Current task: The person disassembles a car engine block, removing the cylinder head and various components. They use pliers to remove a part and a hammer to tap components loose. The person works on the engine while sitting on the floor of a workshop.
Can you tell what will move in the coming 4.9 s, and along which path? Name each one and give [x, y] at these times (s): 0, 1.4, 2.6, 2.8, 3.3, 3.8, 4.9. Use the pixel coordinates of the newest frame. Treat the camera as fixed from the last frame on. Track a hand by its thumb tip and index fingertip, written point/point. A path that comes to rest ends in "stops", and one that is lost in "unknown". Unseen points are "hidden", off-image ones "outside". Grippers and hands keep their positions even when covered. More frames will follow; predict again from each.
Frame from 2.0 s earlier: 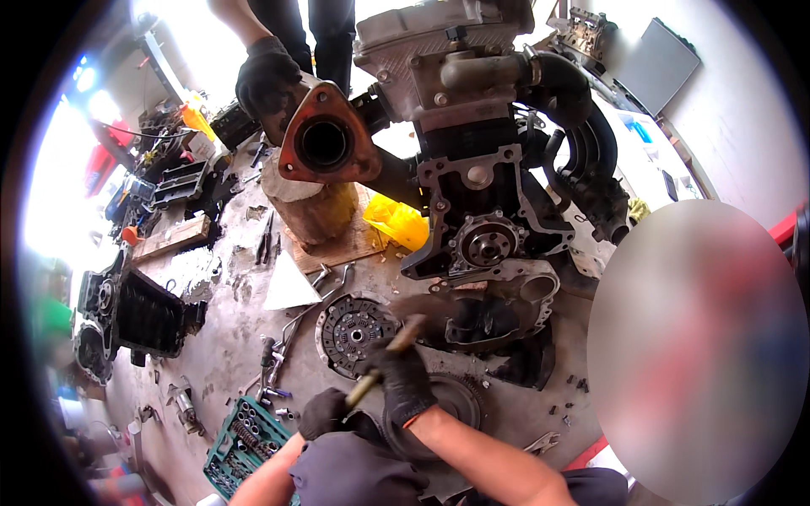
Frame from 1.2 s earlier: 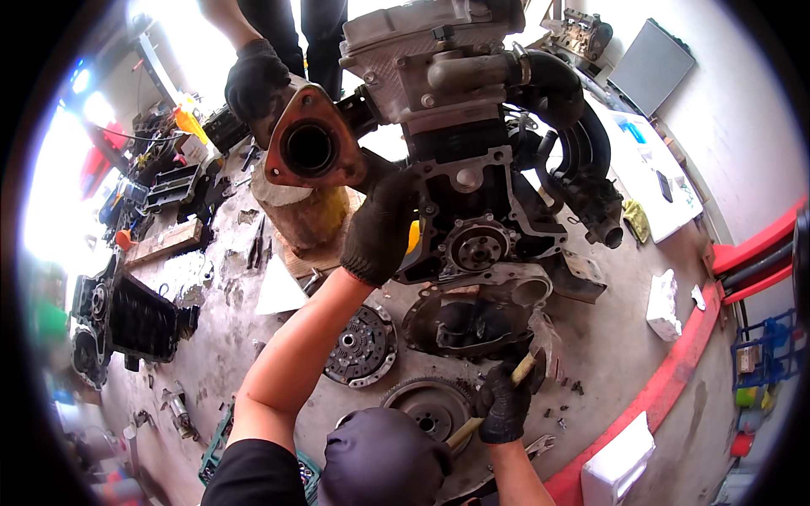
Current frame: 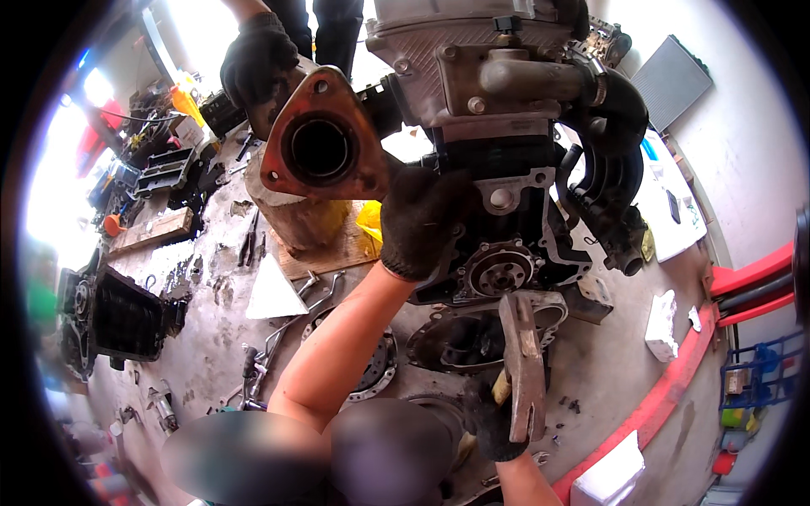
claw hammer with wooden handle: [509, 377] [502, 267] [507, 327] [498, 282] [494, 336] [485, 316] [421, 278]
left hand: [466, 199]/[465, 177] [480, 211]/[480, 182] [470, 219]/[458, 186] [435, 252]/[425, 214] [419, 355]/[413, 335] [402, 339]/[401, 322] [346, 347]/[334, 326]
right hand: [489, 390]/[478, 378] [481, 281]/[467, 290] [464, 340]/[460, 318] [460, 313]/[459, 300] [437, 317]/[425, 330] [427, 294]/[422, 317] [401, 274]/[385, 310]

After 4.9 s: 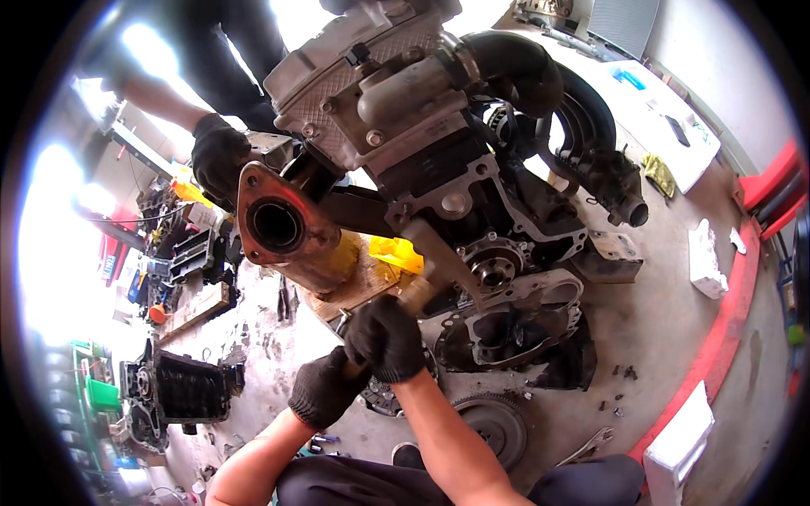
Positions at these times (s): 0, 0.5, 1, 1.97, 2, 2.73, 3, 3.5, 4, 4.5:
claw hammer with wooden handle: [415, 296] [423, 305] [408, 296] [350, 284] [384, 273] [389, 352] [451, 331] [482, 341] [468, 282] [457, 279]
left hand: [368, 372]/[355, 357] [366, 379]/[346, 368] [357, 373]/[340, 360] [339, 361]/[323, 351] [339, 363]/[322, 351] [462, 405]/[472, 380] [474, 429]/[482, 403] [467, 421]/[475, 399] [458, 420]/[471, 405] [450, 419]/[462, 406]
right hand: [386, 301]/[384, 335] [388, 304]/[387, 336] [376, 297]/[374, 328] [366, 292]/[363, 322] [364, 292]/[362, 323] [404, 360]/[416, 349] [432, 334]/[445, 324] [431, 316]/[430, 300] [442, 287]/[449, 306] [426, 283]/[431, 307]

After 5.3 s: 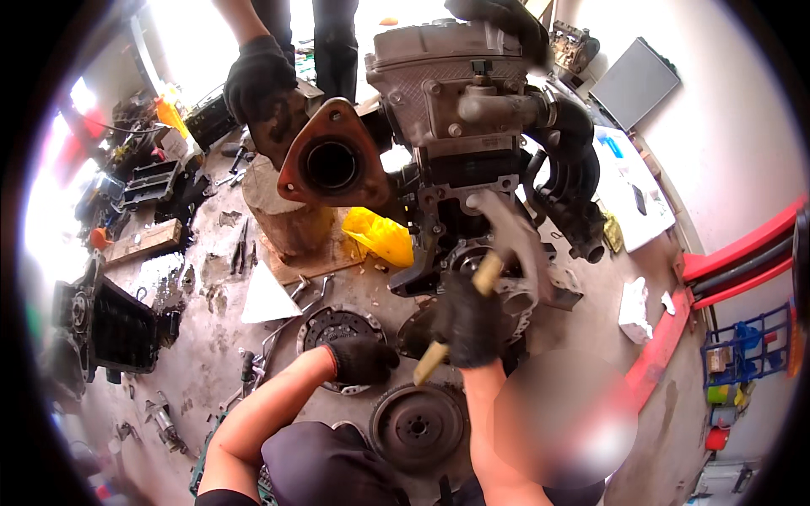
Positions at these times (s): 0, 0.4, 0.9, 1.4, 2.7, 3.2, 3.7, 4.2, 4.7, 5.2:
claw hammer with wooden handle: [487, 275] [572, 332] [538, 309] [526, 423] [458, 358] [547, 404] [562, 388] [595, 383] [759, 402] [774, 377]
left hand: [385, 372]/[393, 365] [447, 206]/[433, 193] [432, 447]/[412, 438] outside outside outside [430, 213]/[409, 204] [427, 280]/[411, 277] [487, 486]/[457, 469] [509, 478]/[486, 459]
right hand: [447, 275]/[448, 294] [493, 333]/[488, 337] [476, 338]/[474, 317] [527, 271]/[531, 262] [521, 248]/[522, 231] [527, 387]/[533, 378] [533, 420]/[542, 433] [524, 402]/[526, 415] [486, 281]/[489, 275] [482, 258]/[483, 249]

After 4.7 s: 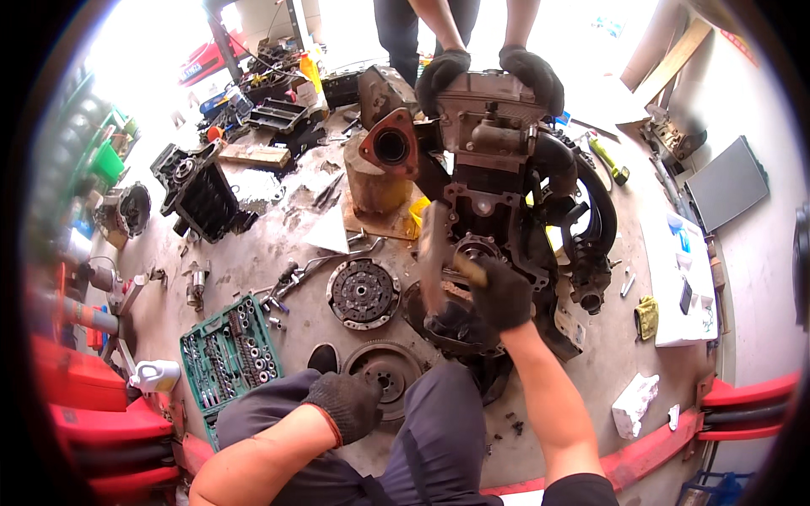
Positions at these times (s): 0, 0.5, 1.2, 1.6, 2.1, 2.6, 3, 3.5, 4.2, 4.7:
claw hammer with wooden handle: [463, 266] [449, 220] [448, 391] [435, 399] [440, 399] [553, 414] [516, 447] [509, 427] stops
metal engine adapter plate: [449, 316] [449, 316] [449, 316] [449, 316] [449, 316] [449, 316] [449, 316] [466, 314] [489, 254] [492, 246]
left hand: [382, 416]/[374, 392] [396, 408]/[394, 388] [450, 204]/[440, 201] [435, 194]/[425, 185] [454, 224]/[443, 215] [377, 414]/[364, 398] [382, 400]/[376, 376] [398, 408]/[390, 386] [397, 275]/[385, 252] [438, 266]/[429, 252]
right hand: [470, 266]/[478, 267] [477, 251]/[485, 249] [407, 391]/[420, 409] [398, 404]/[405, 418] [401, 393]/[410, 411] [529, 415]/[524, 426] [499, 459]/[508, 465] [508, 334]/[515, 335] [536, 294]/[537, 290] [562, 283]/[560, 279]

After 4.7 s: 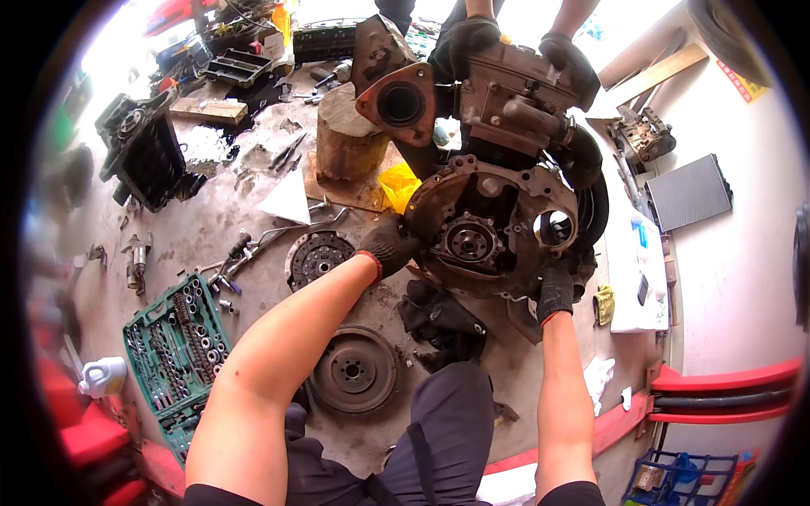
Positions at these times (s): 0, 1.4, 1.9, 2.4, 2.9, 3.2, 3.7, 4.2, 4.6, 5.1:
metal engine adapter plate: [490, 228] [485, 227] [483, 228] [474, 224] [476, 222] [477, 220] [473, 219] [476, 223] [477, 230] [477, 230]
left hand: [419, 244]/[407, 227] [410, 214]/[397, 218] [406, 225]/[396, 222] [402, 224]/[393, 221] [404, 220]/[395, 220] [405, 221]/[397, 221] [399, 226]/[382, 217] [357, 271]/[352, 257] [329, 390]/[321, 343] [368, 431]/[356, 398]
right hand: [539, 267]/[535, 263] [536, 246]/[561, 245] [537, 253]/[531, 270] [514, 281]/[513, 286] [498, 284]/[494, 280] [499, 282]/[496, 277] [495, 281]/[496, 276] [506, 301]/[505, 296] [473, 425]/[471, 430] [456, 420]/[460, 415]

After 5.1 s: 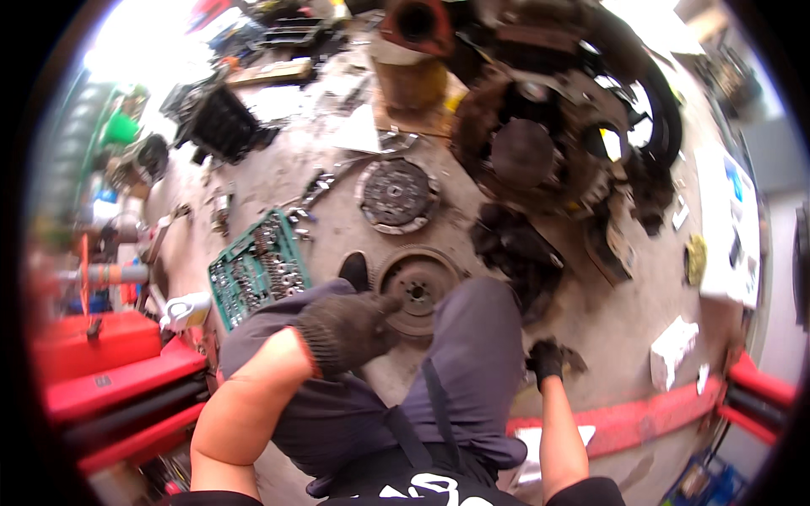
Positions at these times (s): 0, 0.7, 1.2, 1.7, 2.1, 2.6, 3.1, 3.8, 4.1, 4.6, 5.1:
triangular white foam piece: [358, 133] [358, 133] [358, 133] [364, 145] [357, 189] [331, 204] stops
left hand: [391, 339]/[390, 306] [426, 347]/[424, 323] [371, 279]/[375, 266] [344, 149]/[337, 152] [338, 186]/[345, 190] [352, 162]/[353, 162] [366, 125]/[366, 127] [470, 219]/[493, 216] [457, 223]/[473, 215] [431, 286]/[450, 280] [404, 308]/[449, 305]
right hand: [523, 363]/[530, 358] [543, 366]/[542, 368] [542, 362]/[541, 360] [602, 306]/[601, 309] [475, 275]/[483, 264] [466, 273]/[471, 264] [465, 273]/[471, 261] [470, 219]/[470, 217] [563, 221]/[563, 218] [561, 197]/[568, 199] [560, 147]/[571, 144]

